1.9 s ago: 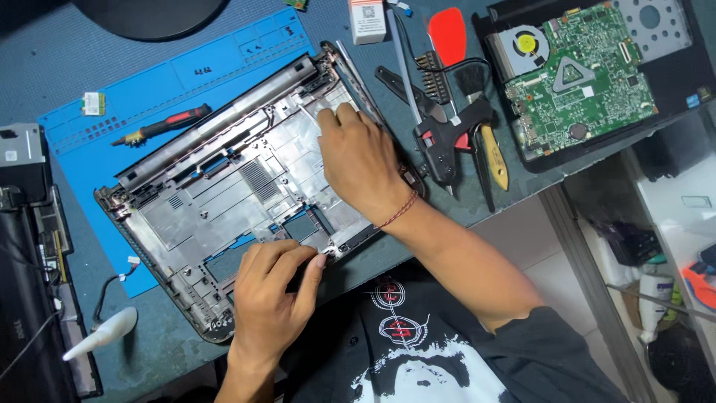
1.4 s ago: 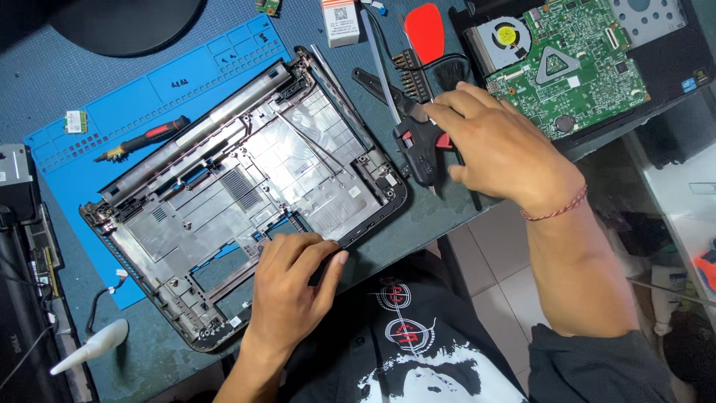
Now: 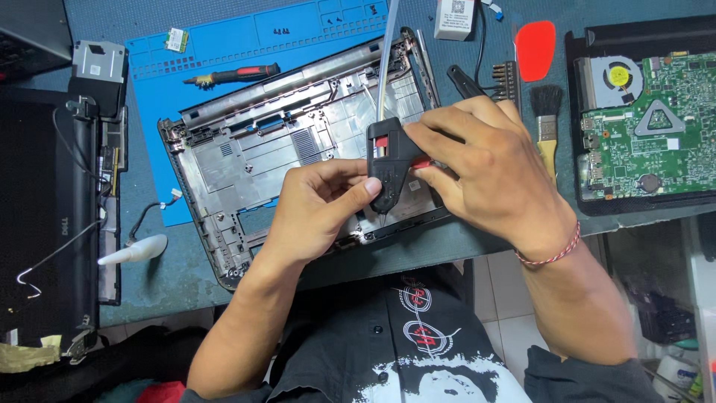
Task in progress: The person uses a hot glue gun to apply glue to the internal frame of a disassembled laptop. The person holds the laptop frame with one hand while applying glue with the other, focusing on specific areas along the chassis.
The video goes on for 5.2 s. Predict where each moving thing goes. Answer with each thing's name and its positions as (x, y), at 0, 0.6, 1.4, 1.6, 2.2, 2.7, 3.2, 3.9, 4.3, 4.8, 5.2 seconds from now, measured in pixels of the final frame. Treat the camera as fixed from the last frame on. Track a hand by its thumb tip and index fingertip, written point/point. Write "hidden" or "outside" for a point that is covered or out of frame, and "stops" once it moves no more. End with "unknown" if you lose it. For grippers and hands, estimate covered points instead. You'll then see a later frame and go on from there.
black hot glue gun with glue stick: (390, 159) (389, 166) (376, 174) (370, 189) (365, 197) (366, 195) (360, 170) (351, 165) (353, 163) (368, 174) (400, 147)
left hand: (376, 186)/(381, 169) (373, 191)/(376, 176) (359, 184)/(359, 157) (347, 162)/(354, 146) (349, 163)/(354, 155) (339, 163)/(340, 131) (336, 175)/(338, 160) (319, 165)/(330, 157) (320, 167)/(330, 158) (317, 205)/(310, 160) (329, 210)/(308, 156)
right hand: (418, 170)/(410, 132) (405, 171)/(401, 136) (393, 173)/(387, 147) (387, 184)/(377, 159) (380, 199)/(375, 171) (377, 196)/(379, 168) (368, 179)/(367, 145) (359, 181)/(358, 143) (357, 181)/(360, 144) (366, 188)/(361, 172) (392, 171)/(413, 172)

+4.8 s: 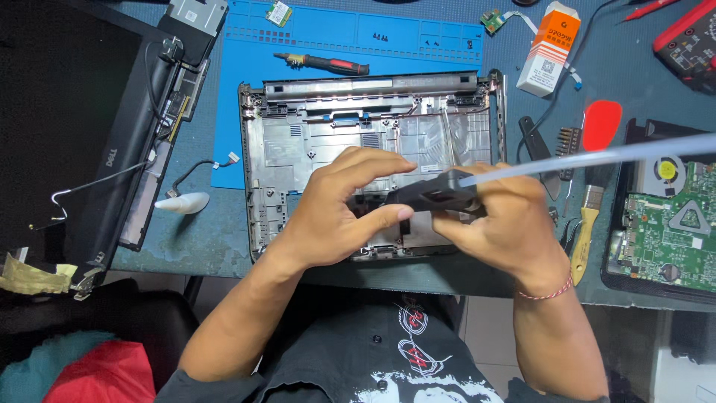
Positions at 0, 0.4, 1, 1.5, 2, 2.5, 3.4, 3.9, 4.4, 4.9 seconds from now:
black hot glue gun with glue stick: (436, 194) (459, 175) (453, 173) (450, 177) (447, 182) (446, 182) (418, 224) (424, 233) (427, 224) (425, 219)
left hand: (410, 211)/(413, 167) (409, 218)/(404, 162) (418, 228)/(408, 171) (424, 216)/(409, 173) (432, 209)/(406, 182) (428, 207)/(404, 180) (433, 199)/(440, 177) (440, 192)/(441, 195) (442, 177)/(440, 178) (436, 172)/(432, 175)
right hand: (438, 207)/(439, 191) (459, 197)/(482, 204) (454, 204)/(470, 209) (450, 205)/(451, 208) (456, 217)/(460, 224) (456, 214)/(463, 217) (434, 241)/(446, 213) (437, 248)/(448, 219) (439, 236)/(459, 221) (436, 232)/(451, 212)

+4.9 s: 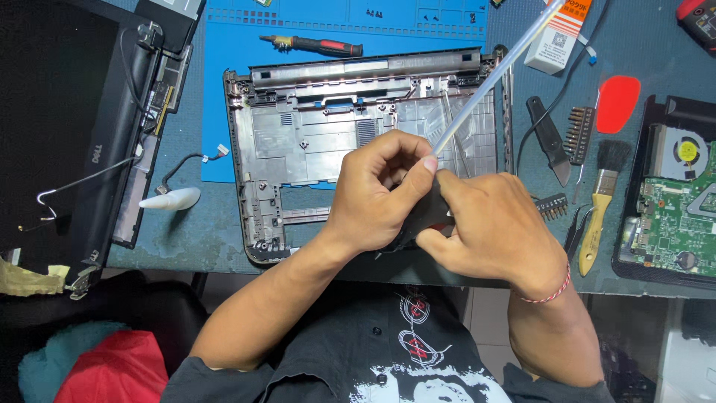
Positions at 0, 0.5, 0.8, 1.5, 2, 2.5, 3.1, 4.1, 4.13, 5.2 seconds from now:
black hot glue gun with glue stick: (423, 212) (424, 210) (421, 209) (422, 206) (420, 202) (418, 203) (418, 209) (524, 191) (524, 188) (517, 188)
left hand: (432, 163)/(429, 166) (430, 159)/(427, 163) (426, 153)/(424, 159) (424, 147)/(424, 154) (427, 141)/(430, 154) (421, 143)/(421, 159) (421, 152)/(417, 167) (460, 205)/(460, 214) (454, 206)/(456, 214) (454, 235)/(488, 209)
right hand: (435, 224)/(451, 202) (434, 226)/(446, 202) (432, 224)/(446, 207) (434, 219)/(442, 202) (435, 216)/(451, 207) (431, 221)/(440, 208) (430, 222)/(445, 201) (528, 200)/(555, 173) (532, 196)/(560, 170) (528, 205)/(549, 171)

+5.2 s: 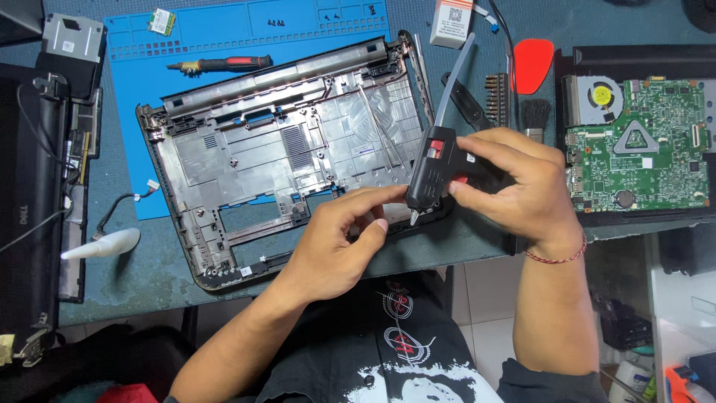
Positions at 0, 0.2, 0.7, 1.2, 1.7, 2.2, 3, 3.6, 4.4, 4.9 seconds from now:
black hot glue gun with glue stick: (437, 165) (432, 167) (428, 202) (444, 208) (444, 208) (445, 205) (291, 131) (255, 130) (254, 132) (290, 93)
left hand: (381, 223)/(409, 190) (378, 222)/(402, 193) (380, 232)/(381, 234) (353, 247)/(354, 249) (150, 261)/(163, 258) (168, 247)/(161, 248) (143, 260)/(158, 244) (177, 183)/(198, 144) (228, 155)/(246, 132) (176, 129)/(235, 124)
right hand: (452, 179)/(461, 143) (445, 177)/(461, 143) (443, 200)/(444, 174) (463, 215)/(449, 175) (466, 216)/(446, 172) (465, 214)/(452, 177) (308, 141)/(308, 111) (276, 144)/(272, 108) (275, 154)/(272, 108) (303, 122)/(313, 76)

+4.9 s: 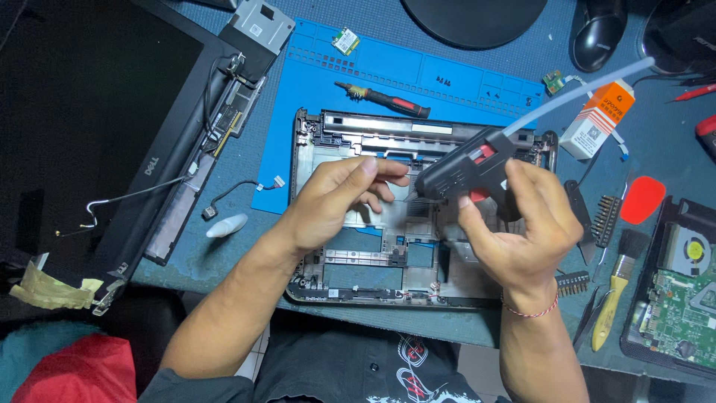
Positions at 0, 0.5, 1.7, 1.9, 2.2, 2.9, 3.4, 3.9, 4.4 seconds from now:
black hot glue gun with glue stick: (471, 166) (481, 162) (396, 232) (389, 236) (385, 236) (397, 218) (443, 185) (441, 186) (438, 181)
left hand: (373, 166)/(405, 170) (368, 161)/(402, 171) (390, 184)/(404, 173) (399, 185)/(409, 174) (403, 180)/(409, 183) (396, 172)/(407, 167) (406, 194)/(415, 190) (406, 194)/(412, 193) (404, 191)/(412, 183)
right hand: (468, 193)/(506, 164) (475, 189)/(518, 162) (418, 247)/(422, 215) (411, 249)/(415, 216) (409, 250)/(414, 216) (417, 239)/(425, 201) (460, 210)/(478, 178) (452, 217)/(480, 179) (456, 207)/(473, 172)

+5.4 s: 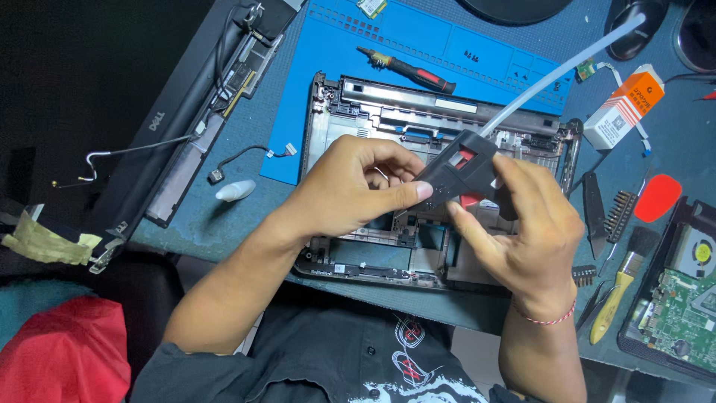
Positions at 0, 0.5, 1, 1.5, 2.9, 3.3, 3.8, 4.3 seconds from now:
black hot glue gun with glue stick: (456, 174) (427, 209) (403, 226) (373, 225) (359, 222) stops
left hand: (426, 191)/(428, 177) (393, 227)/(393, 202) (325, 231)/(312, 213) (321, 233)/(310, 197) (322, 223)/(313, 191) (322, 224)/(314, 193) (323, 223)/(315, 191) (313, 193)/(314, 186)
right hand: (453, 199)/(496, 161) (425, 231)/(450, 212) (392, 246)/(393, 215) (379, 212)/(379, 199) (385, 204)/(367, 195) (386, 205)/(369, 199) (383, 207)/(369, 199) (396, 210)/(372, 200)

